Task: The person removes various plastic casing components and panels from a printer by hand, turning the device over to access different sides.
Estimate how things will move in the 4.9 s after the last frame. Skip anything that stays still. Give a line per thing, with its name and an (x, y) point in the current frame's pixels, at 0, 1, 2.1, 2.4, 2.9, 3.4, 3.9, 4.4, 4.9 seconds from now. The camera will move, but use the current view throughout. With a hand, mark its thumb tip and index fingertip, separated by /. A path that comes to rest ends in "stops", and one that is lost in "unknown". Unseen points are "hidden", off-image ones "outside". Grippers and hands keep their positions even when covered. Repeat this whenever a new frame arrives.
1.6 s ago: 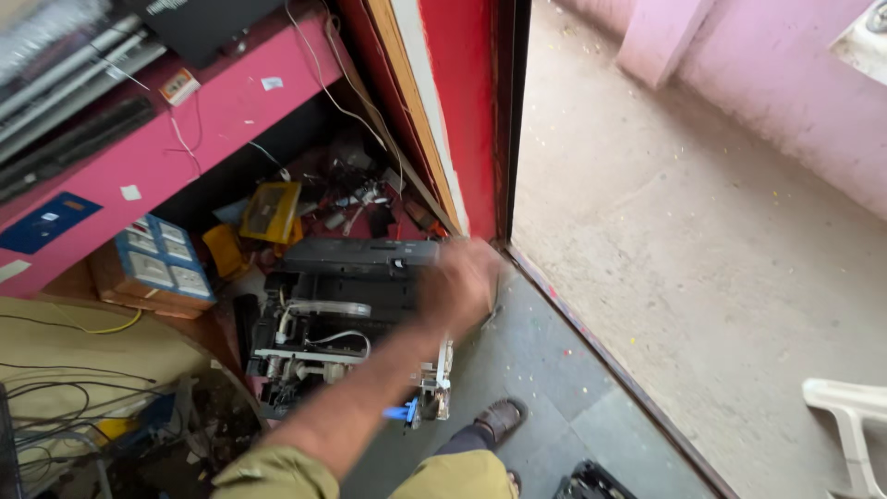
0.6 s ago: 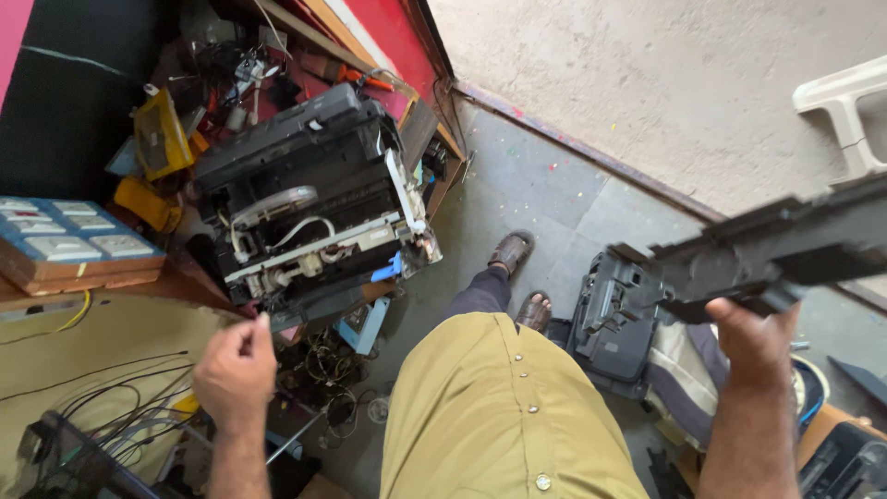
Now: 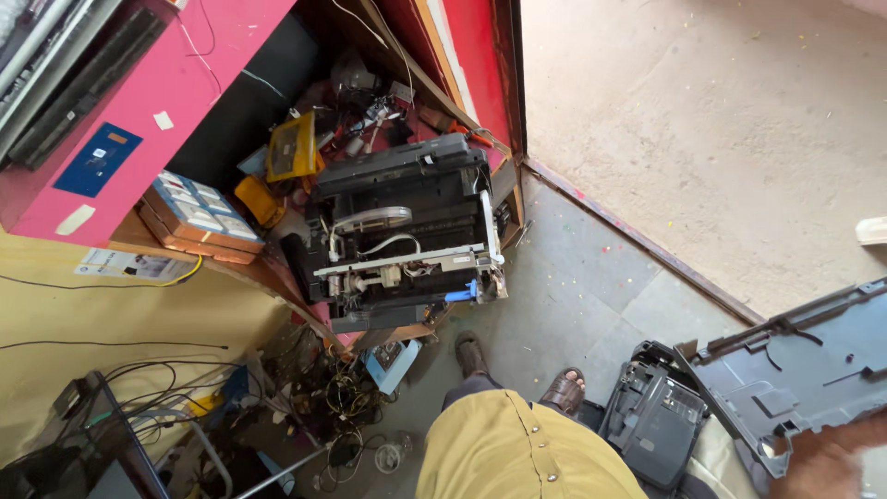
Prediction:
long dark grey plastic side panel: (797, 367) (606, 311) (572, 298) (562, 266) (525, 248) (499, 226) (496, 234) stops
left hand: (409, 451)/(402, 453) (357, 406)/(352, 412) (363, 413)/(362, 414) (324, 365)/(321, 362) (304, 260)/(302, 258) (313, 252)/(301, 254) (317, 262)/(301, 259) (333, 261)/(305, 257) (337, 260)/(307, 258)
right hand: (844, 361)/(812, 314) (686, 311)/(653, 282) (630, 274)/(596, 258) (598, 245)/(570, 235) (533, 226)/(522, 232) (500, 215)/(512, 197) (495, 221)/(505, 205) (494, 240)/(498, 227) (495, 229)/(500, 215)

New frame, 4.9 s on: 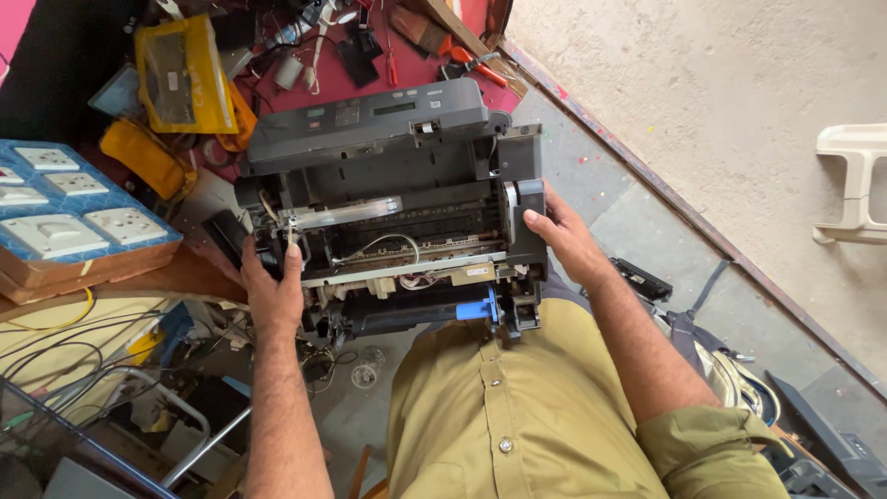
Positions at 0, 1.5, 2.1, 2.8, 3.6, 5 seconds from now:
long dark grey plastic side panel: (524, 222) (549, 234) (522, 219) (528, 219) (531, 217) (514, 217)
left hand: (295, 249)/(247, 239) (290, 246)/(243, 237) (289, 250)/(241, 241) (291, 249)/(243, 242) (293, 252)/(244, 242) (447, 158)/(466, 76)
right hand: (526, 215)/(524, 179) (569, 226)/(542, 219) (524, 211)/(516, 185) (531, 212)/(521, 192) (534, 216)/(542, 178) (512, 220)/(530, 170)

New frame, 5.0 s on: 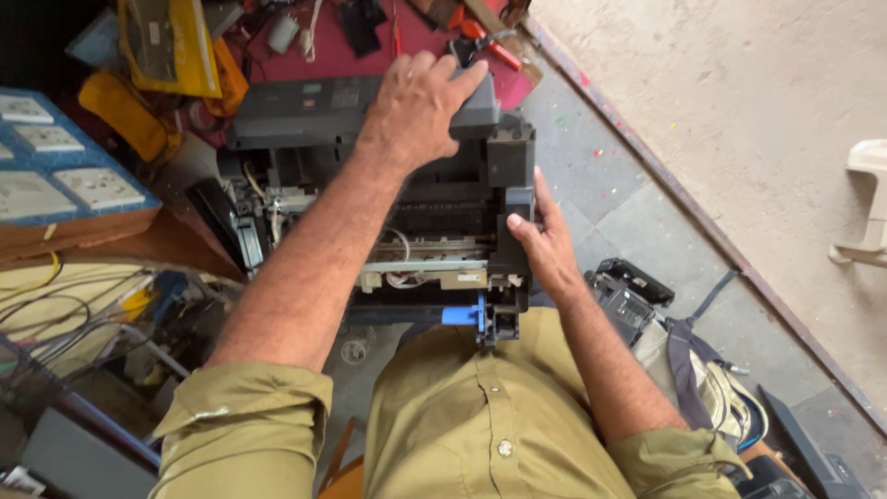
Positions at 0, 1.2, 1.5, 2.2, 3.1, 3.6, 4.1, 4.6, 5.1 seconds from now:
partly disassembled black printer: (388, 208) (384, 204) (384, 208) (384, 208) (376, 184) (383, 178) (386, 173) (386, 181) (378, 185)
long dark grey plastic side panel: (514, 215) (522, 215) (517, 222) (514, 222) (506, 196) (520, 181) (527, 184) (536, 183) (518, 187)
left hand: (450, 145)/(478, 58) (473, 132)/(498, 42) (467, 128)/(488, 49) (469, 132)/(493, 48) (201, 276)/(154, 263) (278, 275)/(254, 247) (297, 261)/(252, 245) (288, 263)/(245, 244) (288, 260)/(243, 239)
right hand: (511, 218)/(537, 167) (523, 215)/(537, 167) (517, 223)/(532, 174) (512, 213)/(535, 164) (512, 249)/(533, 194) (531, 245)/(523, 210) (533, 249)/(526, 215) (528, 247)/(531, 214) (522, 249)/(525, 208)

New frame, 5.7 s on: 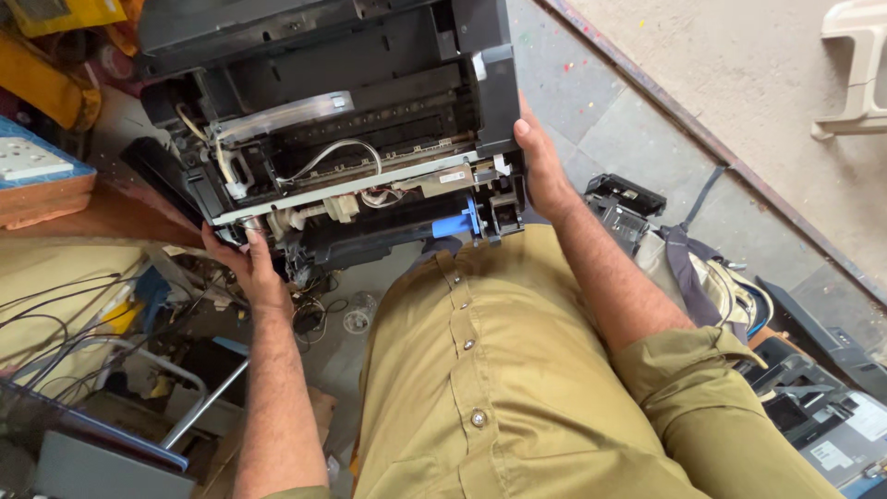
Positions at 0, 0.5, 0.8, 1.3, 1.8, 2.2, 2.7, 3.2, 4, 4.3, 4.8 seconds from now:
partly disassembled black printer: (340, 125) (328, 122) (330, 123) (364, 80) (347, 103) (335, 111) (330, 110) (332, 117) stops
long dark grey plastic side panel: (496, 94) (488, 99) (487, 96) (505, 72) (494, 101) (477, 104) (483, 104) (486, 99) (492, 93) (494, 92) (488, 86)
left hand: (253, 233)/(204, 222) (248, 238)/(194, 234) (241, 242)/(189, 240) (255, 218)/(232, 196) (249, 245)/(197, 235) (243, 246)/(190, 224) (193, 244)/(199, 206) (201, 244)/(205, 206) (205, 253)/(218, 213) (231, 253)/(226, 220) (208, 254)/(216, 212)
right hand: (520, 125)/(506, 83) (507, 130)/(510, 88) (501, 135)/(519, 94) (498, 139)/(528, 85) (523, 153)/(515, 103) (528, 154)/(501, 111) (533, 43)/outside (524, 51)/(491, 14) (531, 132)/(480, 147) (533, 132)/(491, 135) (531, 108)/(478, 131)

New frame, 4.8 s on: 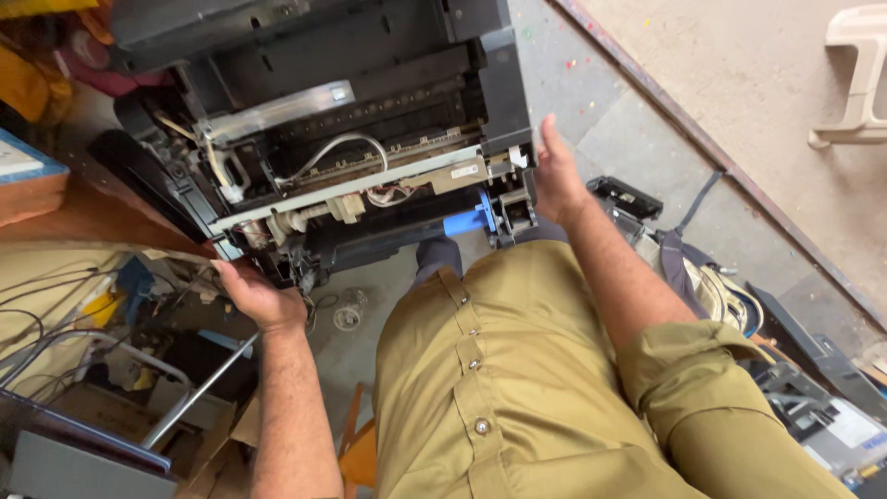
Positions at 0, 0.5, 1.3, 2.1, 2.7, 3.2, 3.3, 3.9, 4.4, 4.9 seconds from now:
partly disassembled black printer: (340, 125) (343, 108) (385, 108) (359, 113) (426, 110) (444, 126) (453, 125) (442, 112) (458, 119) (451, 127)
long dark grey plastic side panel: (504, 90) (507, 94) (540, 90) (496, 128) (455, 132) (465, 144) (471, 136) (451, 124) (460, 123) (446, 120)
left hand: (214, 261)/(222, 216) (217, 259)/(229, 219) (217, 237)/(199, 215) (425, 299)/(327, 243) (490, 201)/(445, 123) (498, 214)/(460, 133) (506, 208)/(469, 128) (481, 196)/(440, 118) (473, 182)/(415, 112) (425, 226)/(370, 164)
right hand: (549, 114)/(491, 135) (542, 118)/(487, 134) (566, 161)/(523, 176) (525, 205)/(464, 214) (508, 256)/(448, 217) (503, 266)/(444, 204) (507, 260)/(452, 199) (526, 333)/(469, 217) (520, 321)/(481, 209) (557, 331)/(493, 216)

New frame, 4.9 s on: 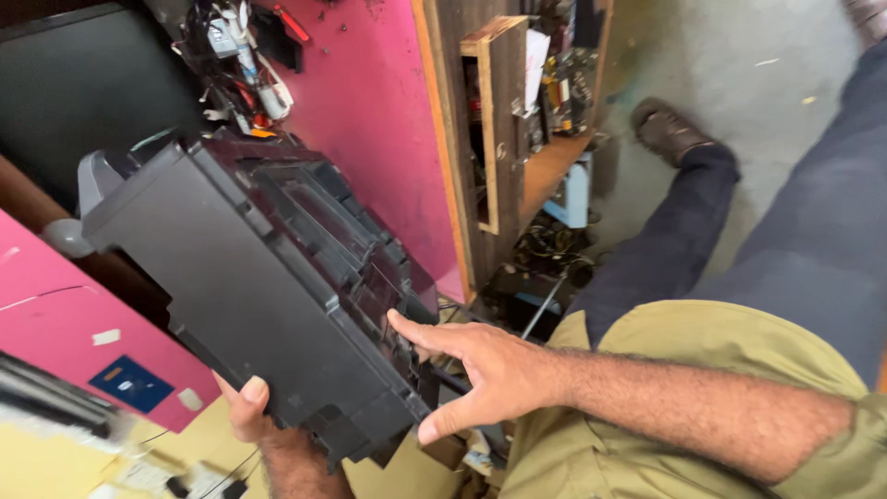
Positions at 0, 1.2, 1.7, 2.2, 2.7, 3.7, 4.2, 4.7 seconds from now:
partly disassembled black printer: (270, 291) (268, 285) (261, 303) (257, 310) (249, 289) (286, 231) (309, 220) (334, 227)
long dark grey plastic side panel: (243, 305) (208, 329) (210, 338) (220, 334) (187, 317) (381, 190) (361, 154) (339, 160)
left hand: (252, 383)/(260, 323) (245, 432)/(275, 374) (244, 435)/(275, 375) (232, 434)/(252, 367) (237, 442)/(240, 365) (378, 260)/(307, 208) (286, 358)/(247, 370) (388, 295)/(409, 252)
right hand: (433, 440)/(395, 308) (387, 456)/(393, 360) (437, 479)/(402, 370) (436, 444)/(398, 387) (399, 427)/(392, 377) (479, 309)/(481, 239) (424, 294)/(439, 201) (438, 283)/(447, 222)

